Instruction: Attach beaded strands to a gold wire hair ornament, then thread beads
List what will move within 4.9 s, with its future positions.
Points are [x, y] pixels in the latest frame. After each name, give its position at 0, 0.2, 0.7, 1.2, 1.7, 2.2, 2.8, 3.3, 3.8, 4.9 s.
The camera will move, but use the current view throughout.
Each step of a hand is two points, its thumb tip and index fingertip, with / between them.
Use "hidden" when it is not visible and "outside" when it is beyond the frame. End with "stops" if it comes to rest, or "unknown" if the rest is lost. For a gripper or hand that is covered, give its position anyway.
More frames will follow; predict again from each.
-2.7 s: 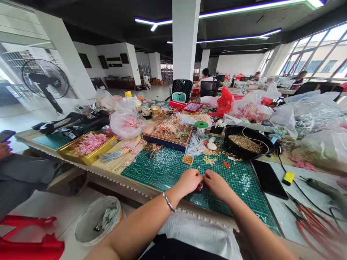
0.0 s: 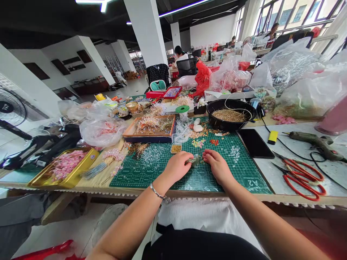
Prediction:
small clear plastic bag: [196, 160] [197, 160] [197, 159] [197, 159] [195, 160] [194, 162] [189, 161] [189, 156] [194, 159] [187, 154]
left hand: [189, 162]/[195, 159] [193, 162]/[196, 158] [192, 160]/[196, 157] [190, 162]/[195, 158] [188, 162]/[192, 159] [187, 164]/[191, 162] [183, 162]/[184, 159] [184, 159]/[184, 154] [190, 161]/[193, 160] [183, 154]/[185, 151]
right hand: [205, 152]/[203, 150] [204, 153]/[203, 151] [204, 153]/[202, 151] [203, 153]/[202, 151] [204, 152]/[202, 151] [204, 153]/[202, 151] [204, 152]/[202, 151] [198, 149]/[196, 151] [206, 150]/[204, 150] [197, 148]/[198, 150]

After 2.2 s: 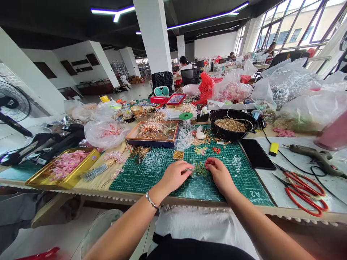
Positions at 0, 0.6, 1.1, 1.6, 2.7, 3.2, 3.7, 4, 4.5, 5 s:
small clear plastic bag: [196, 169] [192, 168] [192, 163] [197, 166] [190, 160] [186, 158] [196, 151] [226, 137] [236, 140] [236, 140]
left hand: [190, 171]/[194, 169] [186, 168]/[187, 166] [187, 165]/[187, 160] [193, 168]/[196, 167] [187, 161]/[188, 158] [188, 161]/[183, 151] [186, 163]/[187, 159] [182, 168]/[184, 166] [184, 169]/[187, 168] [185, 172]/[188, 171]
right hand: [206, 160]/[205, 159] [207, 159]/[205, 158] [202, 156]/[200, 158] [209, 157]/[207, 157] [201, 155]/[202, 158] [191, 155]/[196, 160] [202, 145]/[206, 145] [229, 135]/[233, 134] [247, 144]/[250, 142] [222, 173]/[229, 174]

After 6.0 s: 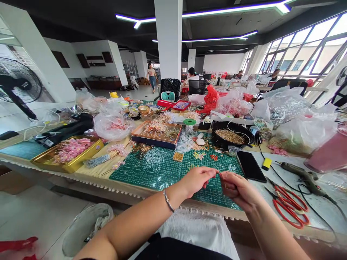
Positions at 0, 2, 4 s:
thin gold wire strand: [220, 174] [213, 179] hidden
left hand: [215, 171]/[219, 174] [217, 186]/[214, 192] [186, 168]/[187, 171]
right hand: [220, 172]/[226, 181] [214, 181]/[213, 178] unknown

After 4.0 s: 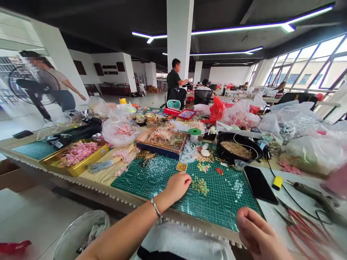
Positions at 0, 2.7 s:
left hand: [190, 181]/[191, 184] [226, 216]/[228, 213]

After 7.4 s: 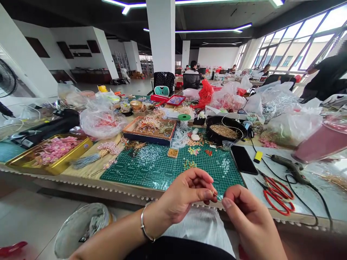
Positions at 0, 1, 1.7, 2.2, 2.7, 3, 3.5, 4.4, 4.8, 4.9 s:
thin gold wire strand: [220, 199] [216, 192] [220, 194] [249, 193] [248, 193] [239, 190] [225, 199] [224, 198] [237, 198] [247, 199]
left hand: [217, 193]/[210, 182] [216, 188]/[211, 179] [219, 193]/[220, 194] [223, 162]/[222, 162] [228, 158]/[225, 159] [228, 178]/[222, 176] [223, 196]/[216, 187] [226, 200]/[221, 196] [226, 180]/[226, 184] [225, 175]/[225, 178]
right hand: [223, 196]/[226, 209] [221, 191]/[222, 202] [219, 193]/[219, 201] [253, 193]/[247, 196] [253, 189]/[249, 200] [244, 191]/[243, 202] [229, 200]/[230, 211] [226, 202]/[226, 207] [241, 200]/[239, 203] [248, 201]/[246, 203]

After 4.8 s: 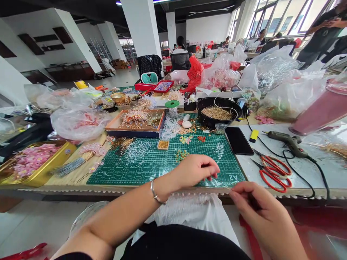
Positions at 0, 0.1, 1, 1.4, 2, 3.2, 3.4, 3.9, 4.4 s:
thin gold wire strand: [229, 188] [240, 188] [217, 189] [213, 197] [209, 207] [238, 210] hidden hidden hidden
left hand: [217, 169]/[218, 173] [217, 162]/[218, 165] [213, 184]/[211, 181] [210, 197]/[207, 185] [208, 211]/[206, 199] unknown
right hand: [233, 192]/[231, 194] [242, 190]/[239, 193] [223, 193]/[225, 201] [217, 200]/[219, 211] [214, 210]/[217, 222] [247, 219]/[241, 216] [273, 227]/[268, 226] [242, 241]/[248, 249] [207, 192]/[207, 176]

